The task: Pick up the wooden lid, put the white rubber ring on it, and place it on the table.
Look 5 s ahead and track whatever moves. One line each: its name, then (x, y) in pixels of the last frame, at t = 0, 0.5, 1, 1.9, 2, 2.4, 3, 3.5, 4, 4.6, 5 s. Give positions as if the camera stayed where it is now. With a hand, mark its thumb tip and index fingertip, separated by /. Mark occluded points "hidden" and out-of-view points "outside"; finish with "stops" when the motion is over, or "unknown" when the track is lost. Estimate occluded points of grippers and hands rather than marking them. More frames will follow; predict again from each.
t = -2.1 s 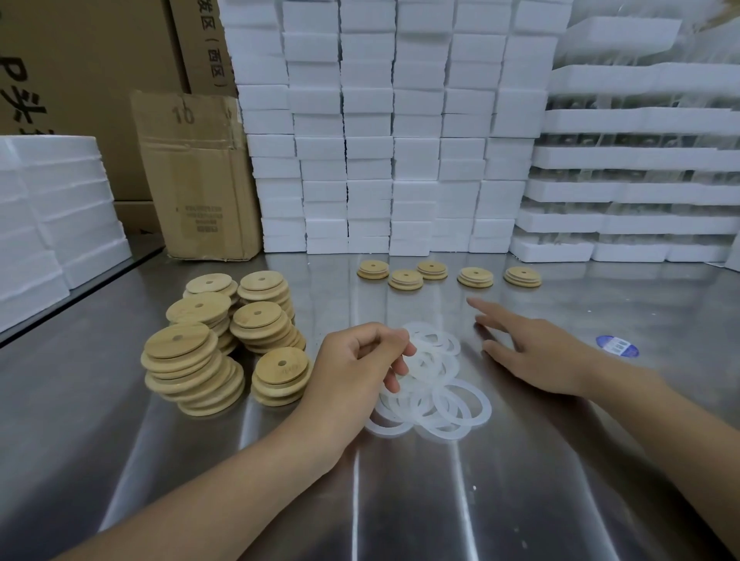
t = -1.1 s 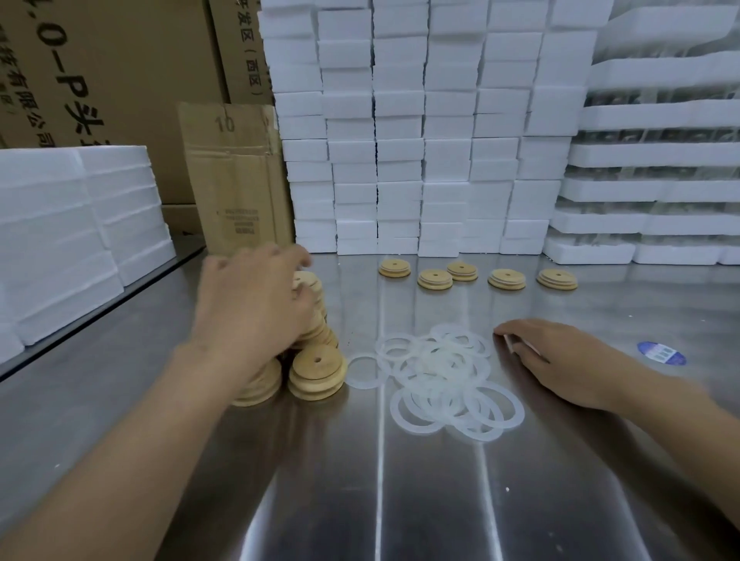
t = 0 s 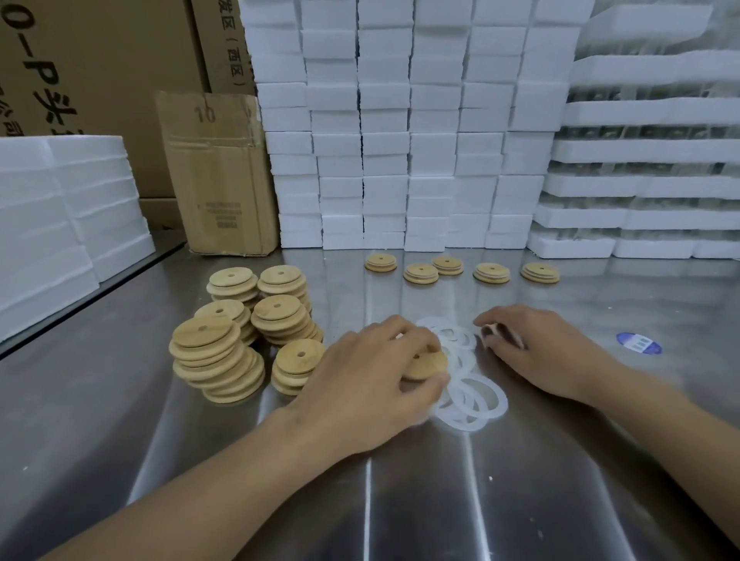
round wooden lid: (424, 364) (413, 343) (425, 339) (426, 343) (424, 342) (422, 334) (421, 335) (405, 324) (410, 322) (440, 331) (449, 340)
white rubber ring: hidden (455, 342) (425, 341) (430, 339) (429, 338) (427, 327) (426, 330) (408, 318) (411, 320) (440, 326) (448, 338)
left hand: (447, 368)/(442, 340) (397, 310)/(416, 314) (416, 299)/(431, 288) (412, 316)/(437, 299) (408, 312)/(434, 298) (403, 305)/(426, 300) (417, 317)/(424, 302) (398, 307)/(403, 292) (400, 305)/(406, 294) (434, 331)/(429, 310) (431, 337)/(415, 335)
right hand: (491, 333)/(474, 322) (467, 335)/(461, 336) (444, 311)/(444, 328) (446, 310)/(445, 317) (447, 310)/(445, 318) (451, 302)/(447, 315) (453, 310)/(448, 324) (439, 325)/(438, 339) (429, 339)/(443, 348) (435, 351)/(462, 348) (432, 356)/(468, 351)

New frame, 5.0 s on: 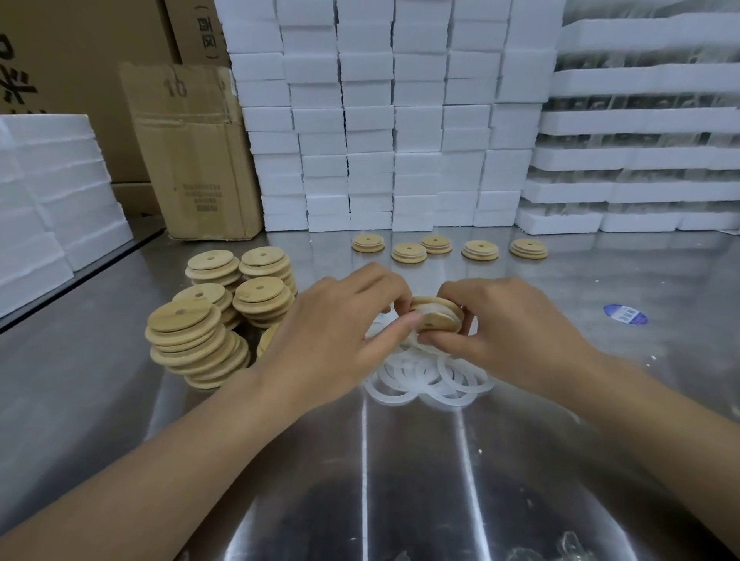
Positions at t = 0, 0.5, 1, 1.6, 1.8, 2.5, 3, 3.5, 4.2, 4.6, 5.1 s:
round wooden lid: (436, 315) (436, 326) (431, 336) (433, 334) (432, 334) (438, 318) (445, 297) (497, 314) (443, 253) stops
round wooden lid: (261, 291) (261, 291) (261, 291) (261, 291) (261, 291) (261, 291) (261, 291) (261, 291) (261, 291) (296, 284) (349, 273)
white rubber ring: (436, 313) (435, 325) (428, 337) (431, 335) (430, 335) (435, 321) (444, 298) (497, 317) (443, 254) stops
left hand: (418, 313)/(402, 312) (423, 331)/(408, 328) (402, 324)/(392, 334) (410, 329)/(399, 344) (403, 332)/(398, 343) (399, 327)/(399, 337) (406, 314)/(407, 316) (400, 327)/(417, 324) (398, 321)/(414, 321) (302, 295)/(307, 264) (326, 247)/(353, 233)
right hand: (420, 333)/(456, 327) (417, 342)/(415, 321) (419, 349)/(411, 327) (420, 346)/(414, 322) (422, 344)/(417, 326) (439, 318)/(428, 305) (446, 289)/(439, 281) (492, 298)/(501, 304) (478, 308)/(471, 272) (476, 315)/(471, 282) (474, 317)/(466, 295)

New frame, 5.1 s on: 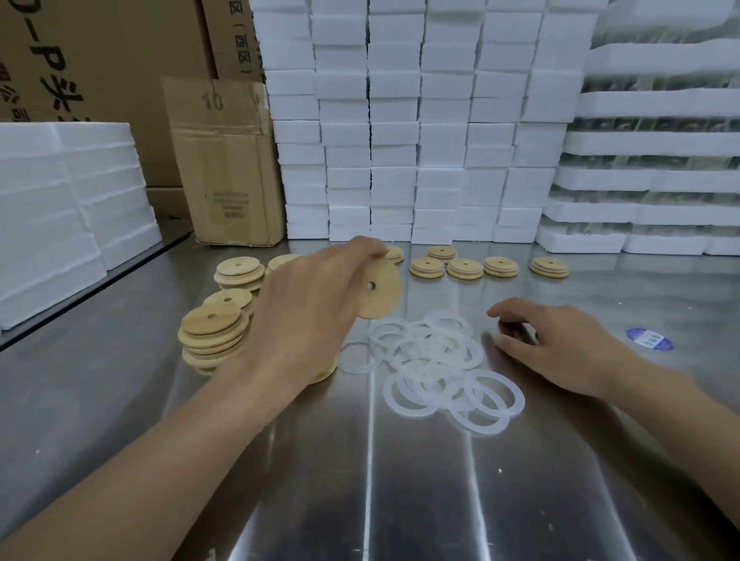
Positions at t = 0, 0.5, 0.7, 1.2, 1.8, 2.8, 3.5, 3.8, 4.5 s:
round wooden lid: (375, 287) (406, 300) (405, 300) (420, 322) (440, 346) (449, 356) stops
white rubber ring: (494, 393) (494, 393) (497, 395) (458, 325) (450, 350) (452, 348) (449, 356) stops
left hand: (353, 261)/(379, 247) (430, 313)/(410, 295) (416, 277)/(420, 299) (398, 271)/(439, 311) (449, 293)/(473, 327) (436, 338)/(453, 324) (430, 350)/(426, 343) (427, 353)/(422, 347) (431, 361)/(417, 362)
right hand: (494, 334)/(486, 312) (487, 376)/(487, 364) (491, 379)/(495, 378) (469, 324)/(459, 314) (456, 323)/(449, 316) (463, 327)/(462, 320) (466, 334)/(467, 332) (469, 338)/(468, 336) (474, 347)/(478, 346)

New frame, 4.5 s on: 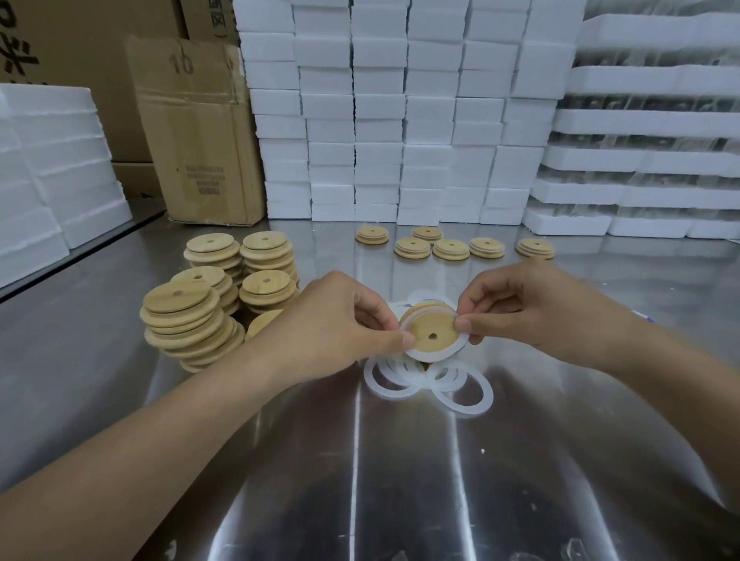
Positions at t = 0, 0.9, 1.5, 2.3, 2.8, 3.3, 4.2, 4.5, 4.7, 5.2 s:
round wooden lid: (432, 331) (431, 331) (429, 330) (425, 268) (427, 267) (429, 264) (430, 254) (436, 260) (440, 274) (442, 279)
white rubber ring: (435, 332) (431, 332) (431, 331) (426, 269) (427, 269) (430, 266) (429, 257) (435, 262) (439, 277) (441, 281)
left hand: (415, 340)/(400, 341) (414, 348)/(401, 348) (415, 352)/(402, 349) (402, 279)/(395, 287) (405, 270)/(398, 277) (407, 263)/(400, 272) (407, 261)/(408, 274) (425, 286)/(422, 292) (428, 310)/(424, 315) (419, 296)/(416, 301)
right hand: (459, 326)/(463, 324) (461, 330)/(462, 335) (460, 338)/(466, 342) (453, 287)/(457, 296) (449, 295)/(449, 300) (447, 293)/(447, 300) (438, 284)/(450, 291) (438, 297)/(434, 275) (440, 291)/(432, 286) (452, 280)/(437, 284)

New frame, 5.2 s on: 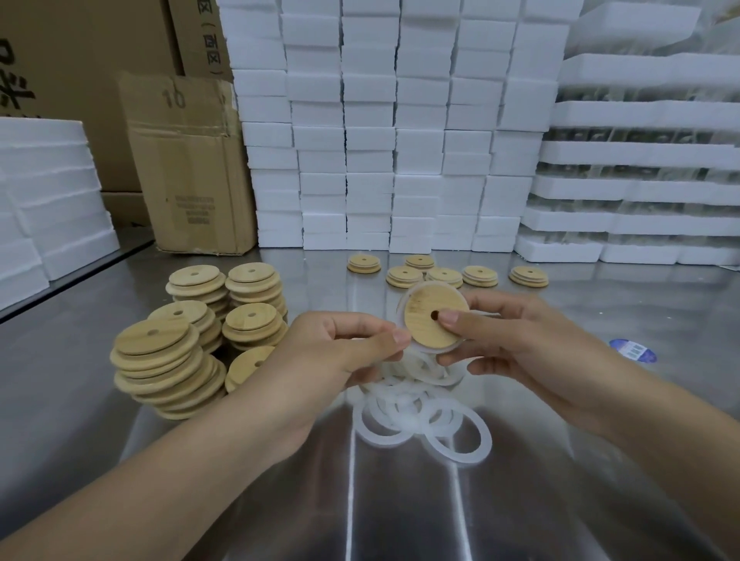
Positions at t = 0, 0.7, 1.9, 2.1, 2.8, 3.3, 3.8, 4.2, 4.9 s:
round wooden lid: (434, 315) (430, 317) (425, 301) (489, 305) (481, 304) (479, 287) stops
round wooden lid: (247, 365) (247, 365) (247, 365) (247, 365) (247, 365) (247, 365) (247, 365) (285, 361) (372, 350)
white rubber ring: (432, 317) (430, 317) (428, 301) (489, 307) (480, 305) (479, 290) stops
left hand: (410, 334)/(407, 337) (405, 341)/(404, 351) (400, 320)/(405, 330) (392, 321)/(401, 327) (394, 326)/(402, 334) (402, 349)/(405, 358) (368, 381)/(395, 350) (317, 366)/(352, 326) (392, 321)/(402, 301)
right hand: (444, 316)/(429, 320) (440, 315)/(425, 305) (444, 304)/(432, 299) (491, 297)/(498, 295) (495, 331)/(480, 294) (483, 340)/(468, 314) (486, 339)/(465, 324) (450, 348)/(444, 341) (462, 331)/(465, 335)

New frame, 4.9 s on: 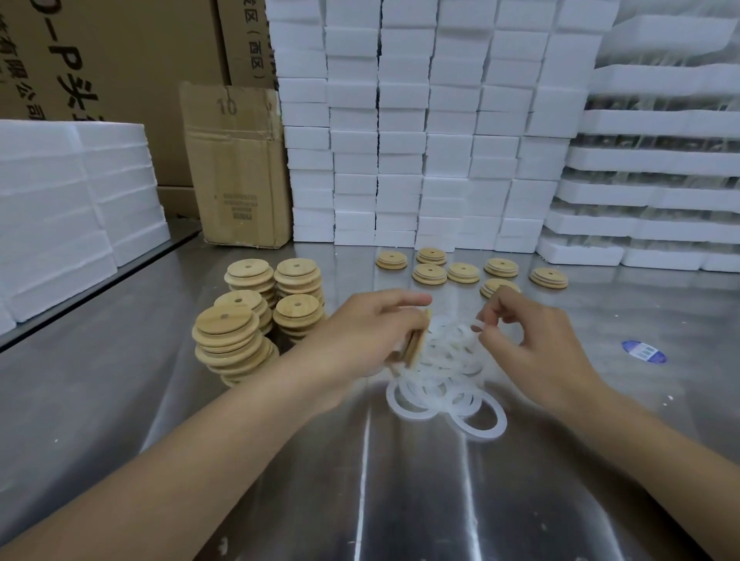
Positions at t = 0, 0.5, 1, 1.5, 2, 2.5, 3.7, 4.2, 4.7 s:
round wooden lid: (416, 338) (420, 328) (452, 349) (434, 326) (429, 312) (452, 298) (477, 333) (490, 318) (479, 325)
white rubber ring: (460, 345) (435, 362) (445, 342) (435, 319) (428, 308) (444, 295) (471, 330) (483, 314) (472, 319)
left hand: (424, 316)/(432, 298) (421, 293)/(431, 313) (440, 337)/(456, 323) (416, 316)/(430, 302) (409, 301)/(420, 284) (421, 288)/(432, 269) (446, 320)/(438, 344) (456, 336)/(457, 356) (449, 348)/(447, 360)
right hand: (485, 326)/(487, 330) (459, 348)/(464, 344) (462, 319)/(463, 323) (466, 310)/(461, 323) (451, 320)/(451, 336) (433, 344)/(442, 339) (466, 299)/(445, 327) (479, 286)/(466, 314) (456, 307)/(476, 337)

